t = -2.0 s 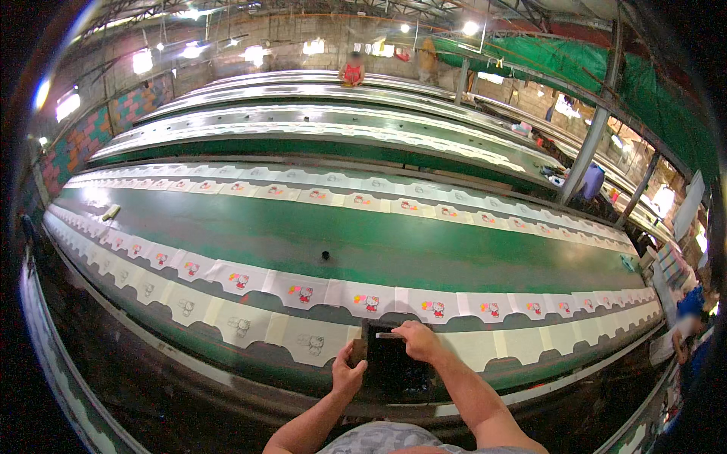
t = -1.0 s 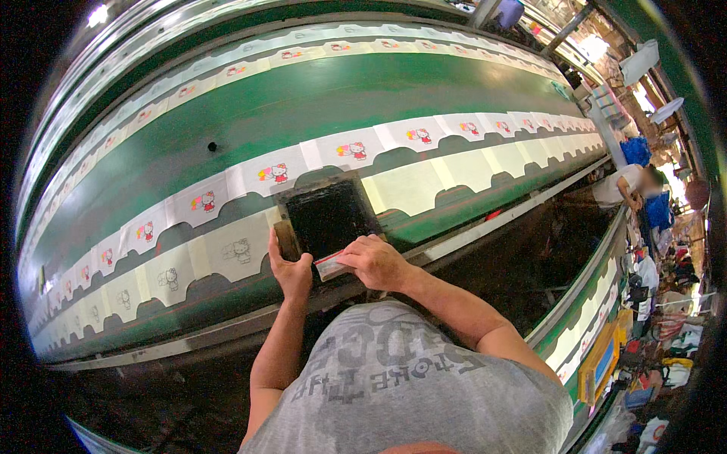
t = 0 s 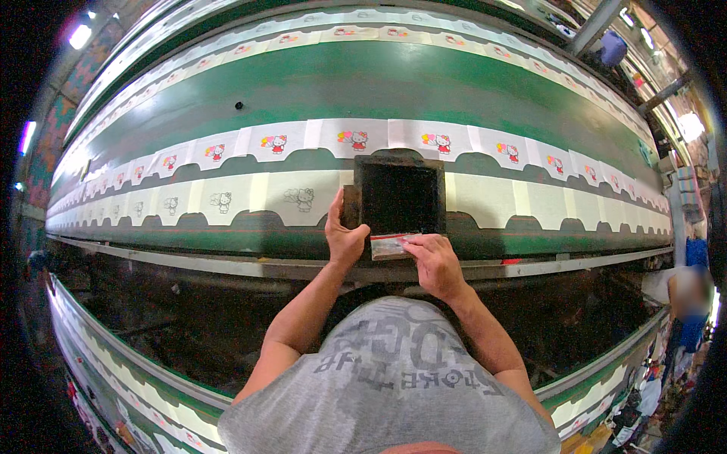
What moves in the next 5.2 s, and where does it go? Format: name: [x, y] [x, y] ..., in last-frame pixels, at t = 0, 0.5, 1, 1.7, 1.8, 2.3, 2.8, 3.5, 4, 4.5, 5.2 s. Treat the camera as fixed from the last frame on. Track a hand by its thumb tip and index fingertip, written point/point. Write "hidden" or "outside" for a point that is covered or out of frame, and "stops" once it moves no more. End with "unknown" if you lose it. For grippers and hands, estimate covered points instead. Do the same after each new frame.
wooden screen printing frame with black ink: [400, 202] [401, 200] [405, 208] [404, 201] [399, 201] [441, 197] [489, 206] [489, 211] [490, 211] [492, 207] [545, 209]
small squeegee with red blade: [394, 246] [400, 226] [397, 184] [396, 244] [393, 245] [437, 241] [493, 245] [493, 211] [487, 210] [491, 244] [555, 246]
left hand: [362, 224]/[343, 187] [363, 213]/[344, 190] [363, 213]/[349, 189] [370, 216]/[349, 191] [364, 221]/[343, 190] [402, 221]/[383, 183] [458, 227]/[441, 190] [459, 226]/[440, 191] [462, 222]/[441, 195] [459, 225]/[443, 190] [523, 229]/[511, 196]
right hand: [418, 257]/[406, 245] [422, 228]/[406, 224] [413, 191]/[395, 182] [413, 254]/[399, 243] [409, 256]/[396, 245] [458, 253]/[451, 242] [509, 254]/[503, 244] [509, 212]/[500, 207] [505, 218]/[489, 207] [506, 256]/[499, 243] [565, 255]/[561, 244]

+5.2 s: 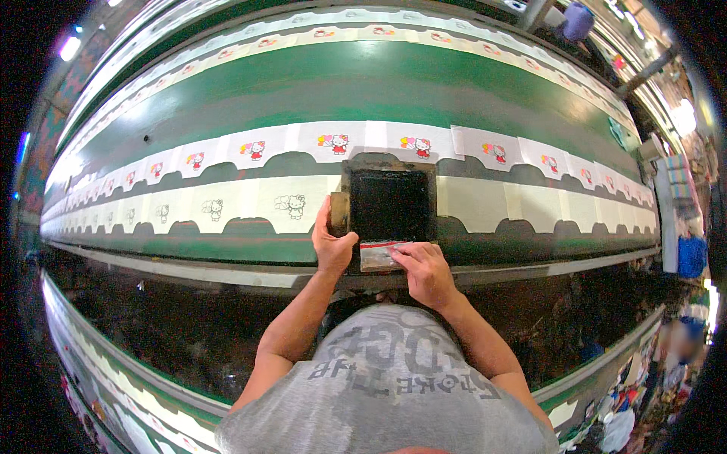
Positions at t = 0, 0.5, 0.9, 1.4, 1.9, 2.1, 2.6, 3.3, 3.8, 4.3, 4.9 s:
wooden screen printing frame with black ink: [389, 207] [392, 213] [390, 217] [392, 209] [450, 207] [471, 208] [474, 210] [476, 214] [477, 207] [498, 207] [539, 211]
small squeegee with red blade: [384, 255] [390, 227] [388, 192] [386, 255] [454, 252] [479, 252] [479, 249] [473, 196] [477, 245] [500, 249] [546, 249]
left hand: [350, 233]/[329, 195] [353, 225]/[332, 197] [349, 222]/[333, 196] [354, 229]/[333, 195] [411, 231]/[393, 195] [436, 232]/[417, 195] [443, 232]/[421, 198] [444, 219]/[428, 195] [444, 219]/[428, 197] [469, 229]/[452, 193] [517, 230]/[503, 198]
right hand: [407, 268]/[394, 253] [413, 229]/[399, 223] [409, 197]/[388, 187] [404, 265]/[390, 253] [469, 263]/[466, 255] [492, 262]/[489, 254] [494, 255]/[483, 249] [488, 201]/[473, 192] [492, 254]/[478, 242] [516, 260]/[511, 248] [555, 257]/[551, 248]

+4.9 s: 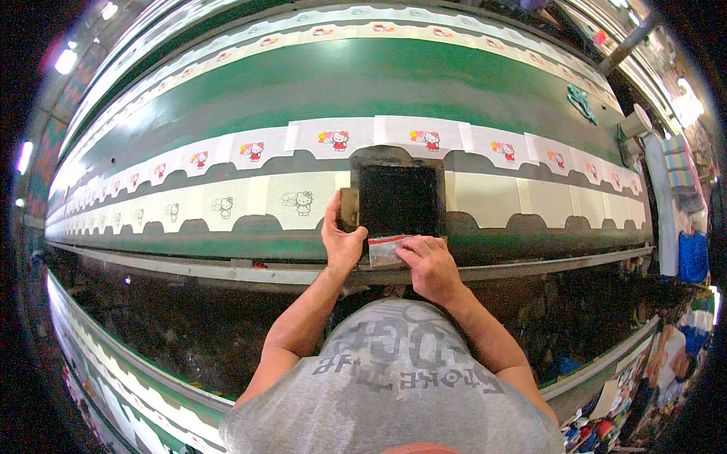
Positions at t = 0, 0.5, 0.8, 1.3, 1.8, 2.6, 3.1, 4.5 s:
small squeegee with red blade: [393, 251] [400, 219] [393, 175] [397, 233] [396, 240] [397, 240] [397, 242] [389, 245]
left hand: [361, 227]/[338, 191] [368, 220]/[345, 190] [367, 214]/[349, 188] [367, 216]/[348, 189] [368, 215]/[349, 189] [372, 215]/[354, 189] [372, 214]/[353, 187] [362, 225]/[341, 189]
right hand: [413, 263]/[400, 250] [419, 222]/[405, 214] [411, 181]/[397, 171] [417, 239]/[396, 229] [415, 247]/[396, 237] [418, 248]/[396, 238] [420, 247]/[398, 237] [407, 252]/[393, 243]

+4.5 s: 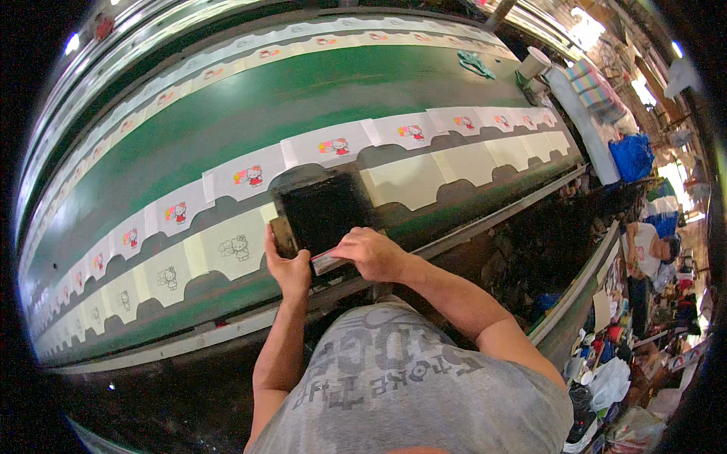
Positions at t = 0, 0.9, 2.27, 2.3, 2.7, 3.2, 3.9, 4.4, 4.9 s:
wooden screen printing frame with black ink: [327, 215] [412, 189] [418, 187] [418, 189] [443, 177] [474, 170] [477, 174] [479, 173] [485, 166]
small squeegee with red blade: [333, 259] [429, 227] [434, 226] [432, 226] [457, 214] [491, 202] [466, 150] [483, 186] [496, 196]
left hand: [301, 250]/[270, 222] [387, 220]/[359, 192] [399, 219]/[369, 198] [398, 221]/[368, 198] [424, 209]/[399, 179] [458, 197]/[437, 171] [462, 195]/[438, 168] [461, 187]/[439, 171] [473, 192]/[454, 165]
right hand: [352, 259]/[335, 255] [445, 230]/[433, 222] [449, 225]/[433, 220] [448, 225]/[432, 221] [474, 219]/[466, 207] [502, 206]/[494, 198] [479, 151]/[468, 147] [497, 186]/[485, 182] [509, 202]/[504, 192]

